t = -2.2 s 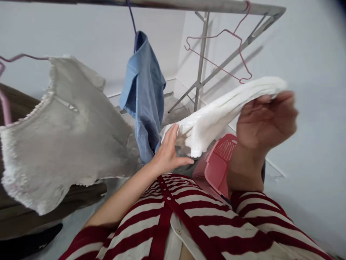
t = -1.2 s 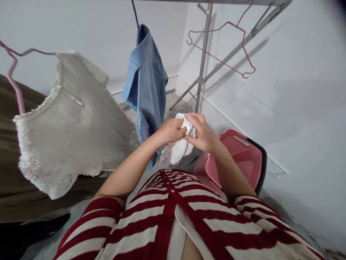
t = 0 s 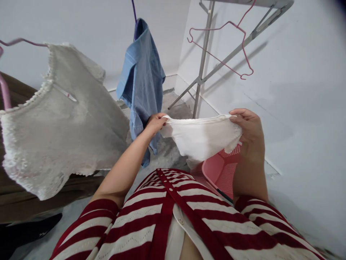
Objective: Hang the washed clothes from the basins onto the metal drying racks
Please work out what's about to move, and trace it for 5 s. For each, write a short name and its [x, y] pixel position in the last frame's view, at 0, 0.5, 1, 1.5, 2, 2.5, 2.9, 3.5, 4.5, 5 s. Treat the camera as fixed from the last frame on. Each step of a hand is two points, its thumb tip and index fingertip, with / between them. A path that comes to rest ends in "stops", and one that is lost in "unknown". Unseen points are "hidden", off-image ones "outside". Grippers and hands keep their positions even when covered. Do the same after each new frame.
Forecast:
small white T-shirt: [201, 136] [205, 132] [189, 144] [192, 137] [192, 138] [200, 136] [218, 141] [202, 131] [202, 134] [215, 132]
left hand: [167, 119]/[169, 118] [178, 118]/[177, 120] [205, 118]/[206, 121] [195, 127]/[194, 121] [193, 117]/[198, 116] [179, 122]/[184, 117] [190, 141]/[197, 131] [185, 111]/[185, 115] [183, 118]/[181, 123] [191, 137]/[183, 140]
right hand: [229, 118]/[232, 113] [240, 115]/[244, 109] [197, 124]/[191, 117] [198, 122]/[198, 115] [202, 131]/[199, 127] [217, 113]/[214, 114] [240, 122]/[236, 119] [241, 113]/[239, 113] [230, 109]/[227, 113] [233, 113]/[229, 114]

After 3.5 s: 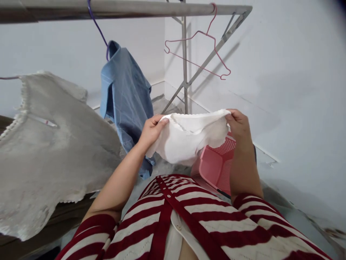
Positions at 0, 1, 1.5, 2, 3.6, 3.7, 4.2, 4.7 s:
small white T-shirt: [189, 136] [190, 138] [203, 135] [195, 129] [172, 129] [170, 128] [178, 124] [185, 125]
pink wire hanger with green tip: [200, 49] [200, 49] [200, 49] [200, 49] [211, 120] [216, 125] [201, 145] [207, 135]
left hand: [168, 119]/[169, 123] [169, 126]/[170, 130] [182, 142]/[175, 146] [166, 120]/[167, 121] [168, 109]/[167, 111] [169, 108]/[167, 110] [189, 131]/[190, 128] [168, 109]/[167, 105]
right hand: [223, 113]/[221, 112] [210, 111]/[209, 115] [214, 114]/[211, 116] [217, 115]/[214, 116] [216, 109]/[214, 108] [222, 119]/[220, 116] [196, 134]/[193, 132] [216, 128]/[215, 127]

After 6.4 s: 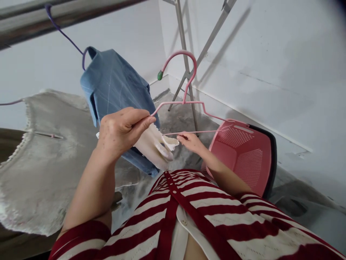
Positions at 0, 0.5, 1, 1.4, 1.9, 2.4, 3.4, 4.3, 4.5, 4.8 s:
small white T-shirt: [155, 146] [155, 144] [167, 138] [169, 144] [174, 145] [184, 136] [171, 148] [191, 136] [189, 131] [200, 130]
pink wire hanger with green tip: [181, 116] [163, 124] [158, 120] [162, 133] [171, 147] [155, 125] [169, 132] [198, 106] [190, 101] [188, 107]
left hand: [153, 120]/[152, 120] [132, 130]/[134, 129] [123, 139]/[125, 132] [140, 146]/[144, 142] [156, 151]/[162, 149] [134, 136]/[136, 132] [154, 140]/[161, 134] [166, 119]/[167, 113] [162, 113]/[164, 111] [158, 120]/[164, 113]
right hand: [176, 138]/[175, 139] [187, 126]/[187, 127] [207, 114]/[207, 115] [208, 115]/[208, 115] [199, 121]/[196, 123] [233, 118]/[230, 114] [204, 128]/[201, 129] [241, 112]/[237, 113] [243, 117]/[242, 110] [266, 108]/[263, 105]

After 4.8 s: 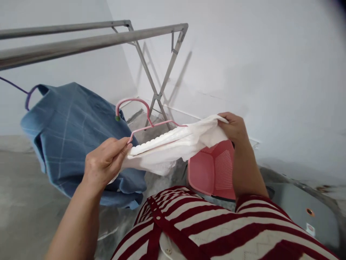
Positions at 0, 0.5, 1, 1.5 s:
small white T-shirt: [172, 149] [155, 159] [155, 156] [174, 132]
pink wire hanger with green tip: [157, 130] [155, 132] [149, 127] [166, 84]
left hand: [129, 148]/[134, 141] [125, 144]/[130, 137] [122, 144]/[126, 137] [125, 169]/[132, 159]
right hand: [217, 121]/[214, 119] [203, 131]/[195, 120] [204, 132]/[198, 116] [199, 99]/[199, 99]

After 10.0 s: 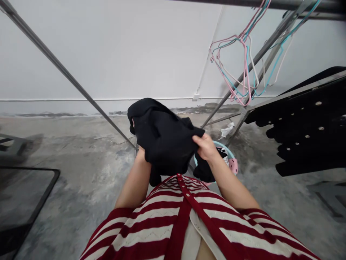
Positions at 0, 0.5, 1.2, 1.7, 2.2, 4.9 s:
black garment with white stripes: [167, 137] [183, 142] [142, 150] [149, 152] [158, 140] hidden
right hand: [192, 136]/[189, 132] [243, 128]/[235, 124] [194, 154]/[197, 155] [170, 154]/[170, 134] [191, 136]/[189, 136] [245, 102]/[257, 96]

